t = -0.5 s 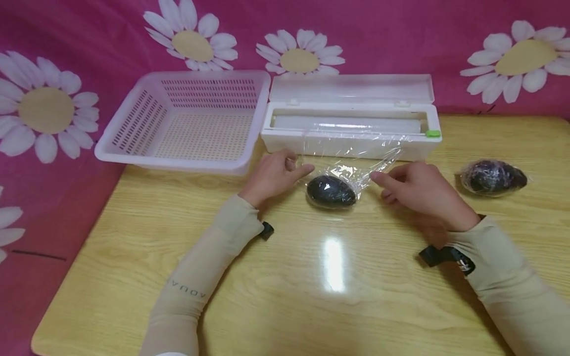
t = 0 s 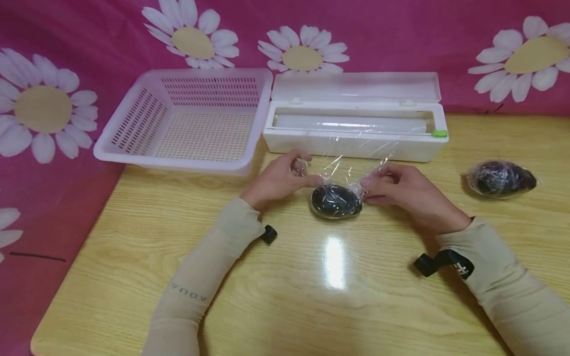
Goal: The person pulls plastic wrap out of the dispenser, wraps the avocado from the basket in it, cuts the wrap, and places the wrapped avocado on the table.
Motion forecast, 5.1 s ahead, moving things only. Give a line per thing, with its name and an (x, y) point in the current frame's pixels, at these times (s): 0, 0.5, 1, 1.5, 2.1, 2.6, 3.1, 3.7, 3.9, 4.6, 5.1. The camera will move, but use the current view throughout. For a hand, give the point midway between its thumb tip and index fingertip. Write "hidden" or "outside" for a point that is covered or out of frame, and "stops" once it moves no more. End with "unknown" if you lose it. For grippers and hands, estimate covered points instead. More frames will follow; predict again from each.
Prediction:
dark avocado: (336, 201) (334, 205) (334, 200) (332, 198) (332, 198) (332, 196) (332, 195) (329, 192) stops
clear plastic wrap sheet: (345, 172) (340, 178) (337, 182) (333, 182) (334, 187) (334, 189) (334, 188) (333, 188) (333, 192) stops
left hand: (321, 171) (327, 185) (315, 185) (314, 183) (332, 182) (332, 183) (332, 180) (328, 179) stops
right hand: (365, 184) (353, 198) (353, 191) (351, 192) (354, 196) (351, 195) (351, 193) (345, 201) (340, 213) (347, 191) (354, 195)

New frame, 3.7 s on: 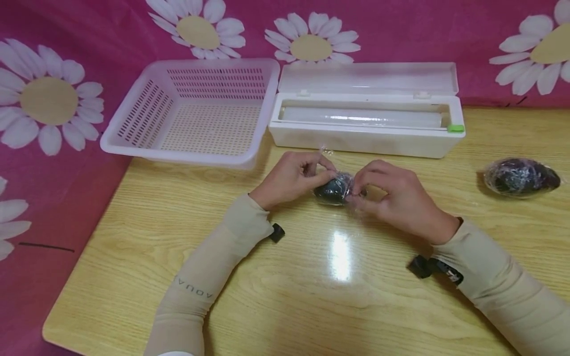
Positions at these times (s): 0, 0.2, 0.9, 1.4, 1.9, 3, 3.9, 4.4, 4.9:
dark avocado: (337, 189) (338, 187) (340, 187) (339, 187) (339, 187) (340, 186) (344, 184) stops
left hand: (336, 175) (333, 175) (333, 174) (332, 174) (333, 175) (333, 173) (332, 175) (334, 193) (332, 161)
right hand: (353, 199) (348, 210) (355, 188) (363, 192) (370, 184) (356, 187) (345, 185) stops

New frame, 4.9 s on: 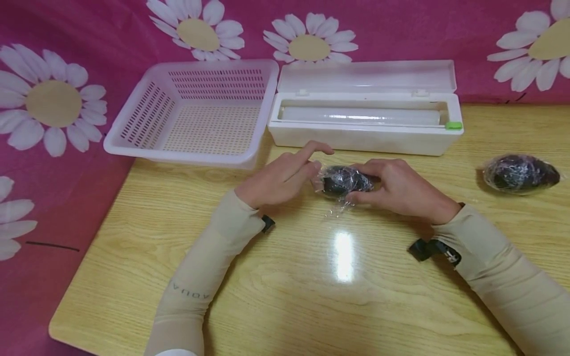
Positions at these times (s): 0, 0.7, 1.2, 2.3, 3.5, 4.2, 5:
left hand: (331, 160) (328, 165) (334, 177) (332, 170) (330, 180) (334, 177) (336, 179)
right hand: (349, 184) (348, 185) (349, 184) (349, 185) (348, 184) (348, 184) (356, 195)

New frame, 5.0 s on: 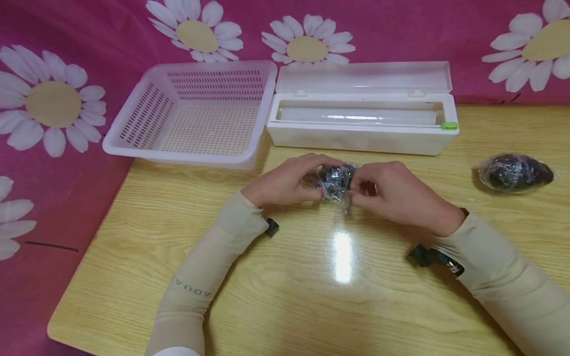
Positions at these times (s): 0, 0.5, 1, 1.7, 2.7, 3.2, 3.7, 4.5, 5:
clear plastic wrap sheet: (338, 184) (340, 182) (340, 180) (337, 180) (341, 182) (346, 179) (348, 179) (346, 175) (344, 176)
left hand: (333, 179) (333, 178) (333, 176) (337, 175) (350, 188) (352, 185) (350, 183) (346, 182) (350, 174)
right hand: (354, 194) (349, 200) (350, 202) (349, 202) (355, 193) (358, 186) (365, 180) (365, 177) (363, 173)

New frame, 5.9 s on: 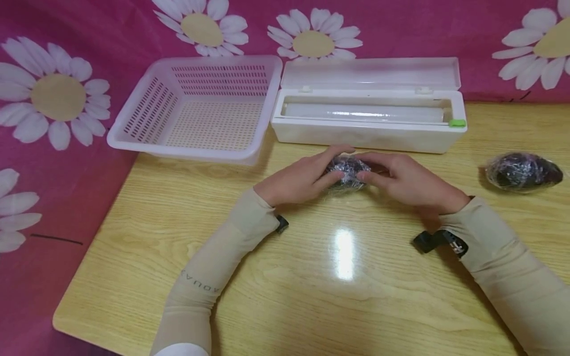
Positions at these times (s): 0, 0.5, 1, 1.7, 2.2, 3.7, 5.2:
clear plastic wrap sheet: (348, 172) (348, 170) (350, 170) (352, 171) (352, 172) (354, 169) (355, 159)
left hand: (350, 162) (331, 169) (334, 192) (328, 194) (332, 198) (345, 174) (347, 159)
right hand: (355, 165) (359, 163) (362, 162) (362, 164) (362, 164) (365, 161) (369, 158)

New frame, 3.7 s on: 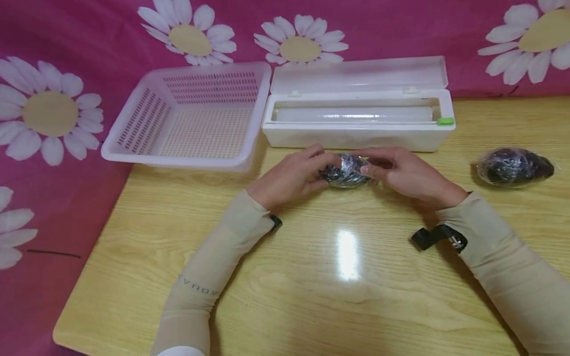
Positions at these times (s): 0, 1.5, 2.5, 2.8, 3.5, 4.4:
clear plastic wrap sheet: (346, 171) (346, 161) (348, 163) (348, 163) (351, 160) (348, 164)
left hand: (337, 176) (338, 161) (335, 162) (339, 160) stops

